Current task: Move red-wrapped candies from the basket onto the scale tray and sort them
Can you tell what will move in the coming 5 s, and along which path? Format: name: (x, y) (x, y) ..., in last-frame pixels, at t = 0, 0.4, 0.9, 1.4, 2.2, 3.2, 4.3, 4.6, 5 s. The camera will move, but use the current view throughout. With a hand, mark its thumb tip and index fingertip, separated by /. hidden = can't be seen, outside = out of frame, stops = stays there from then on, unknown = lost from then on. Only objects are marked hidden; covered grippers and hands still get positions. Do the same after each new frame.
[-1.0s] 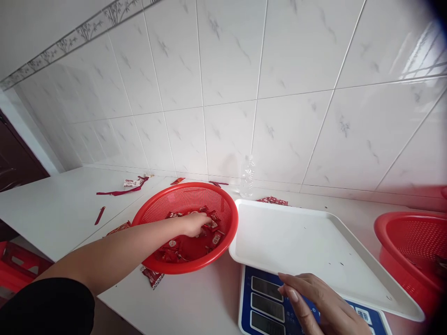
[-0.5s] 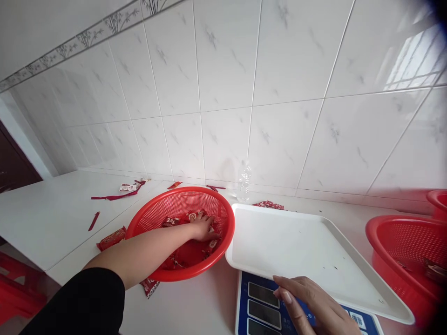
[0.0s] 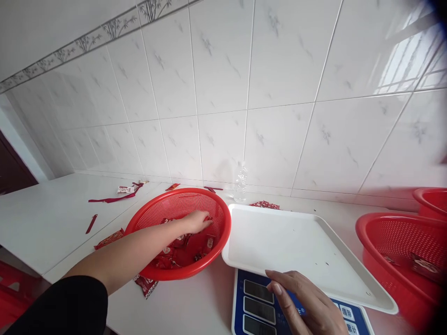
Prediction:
bunch of red-and-white wrapped candies: (207, 221) (226, 203) (296, 248) (317, 257) (287, 244) stops
red packet with round gold emblem: hidden hidden hidden hidden hidden hidden (278, 261) (261, 266) (264, 271)
left hand: (214, 222)/(211, 220) (240, 187)/(234, 198) (289, 222)/(282, 221) (322, 283)/(305, 237) (268, 214)/(265, 206) unknown

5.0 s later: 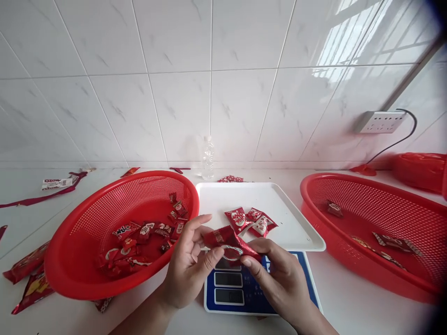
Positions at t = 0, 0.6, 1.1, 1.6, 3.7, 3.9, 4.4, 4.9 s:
red packet with round gold emblem: (230, 245) (236, 226) (233, 225) stops
handful of red wrapped candies: hidden hidden hidden hidden (134, 240) (137, 230) (167, 219) (174, 212)
left hand: (218, 247)/(210, 219) (227, 251)/(230, 232) (235, 259)/(240, 249) (239, 262)/(243, 248) (127, 256)/(143, 236) (135, 237)/(144, 228) (172, 223)/(172, 219) (176, 221)/(174, 217)
right hand: (241, 255)/(242, 257) (247, 239)/(237, 238) (257, 219)/(252, 221) (255, 210)/(249, 204) unknown

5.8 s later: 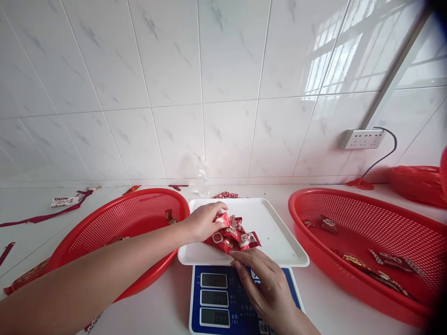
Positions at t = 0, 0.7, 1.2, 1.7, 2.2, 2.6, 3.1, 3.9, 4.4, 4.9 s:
handful of red wrapped candies: (223, 220) (234, 227) (230, 225) (229, 227) (227, 225) (213, 227) stops
left hand: (223, 224)/(229, 212) (245, 247)/(239, 216) (240, 248)/(230, 212) (241, 253)/(230, 213) (237, 237)/(229, 207) (175, 203)/(174, 197) (180, 217)/(177, 217) (130, 249)/(133, 241) (108, 306)/(139, 252) (140, 268)/(152, 236)
right hand: (239, 262)/(228, 257) (247, 252)/(237, 246) (249, 241)/(242, 230) (250, 242)/(243, 232) (249, 243)/(241, 234) (248, 248)/(242, 237) (247, 251)/(241, 241) (245, 263)/(240, 245) stops

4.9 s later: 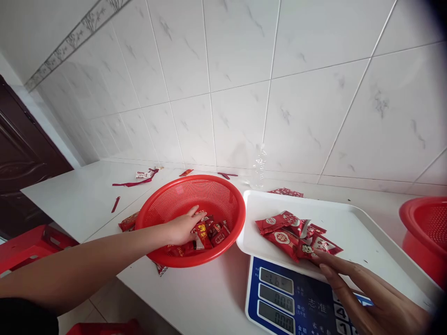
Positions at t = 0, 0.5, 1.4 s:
left hand: (198, 239)/(207, 214) (196, 251)/(208, 251) (174, 256)/(182, 247)

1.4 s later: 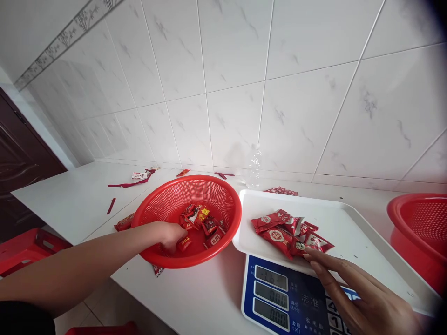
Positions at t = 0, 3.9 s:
handful of red wrapped candies: (270, 221) (258, 214)
right hand: (315, 274)/(306, 252) (259, 224)/(253, 213)

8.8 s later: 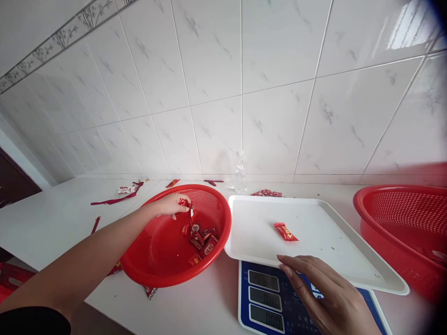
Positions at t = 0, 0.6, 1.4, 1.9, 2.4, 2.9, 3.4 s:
large red packet with yellow print: (189, 208) (260, 226) (275, 242) (330, 240) (313, 238) (309, 234) (309, 234)
pair of red wrapped candies: (182, 203) (239, 199) (260, 220) (260, 223) (264, 230) stops
small red candy with white label: (208, 247) (208, 247) (208, 247) (208, 247) (208, 247) (202, 227) (197, 209)
left hand: (191, 212)/(191, 207) (246, 206)/(252, 194) (259, 229)/(273, 225) (262, 231)/(276, 225) (223, 200)/(228, 188) unknown
right hand: (290, 270)/(278, 261) (290, 267)/(280, 260) (290, 255)/(278, 244) (341, 243)/(325, 238) (319, 249)/(309, 243) (308, 255)/(298, 246) (310, 257)/(299, 247)

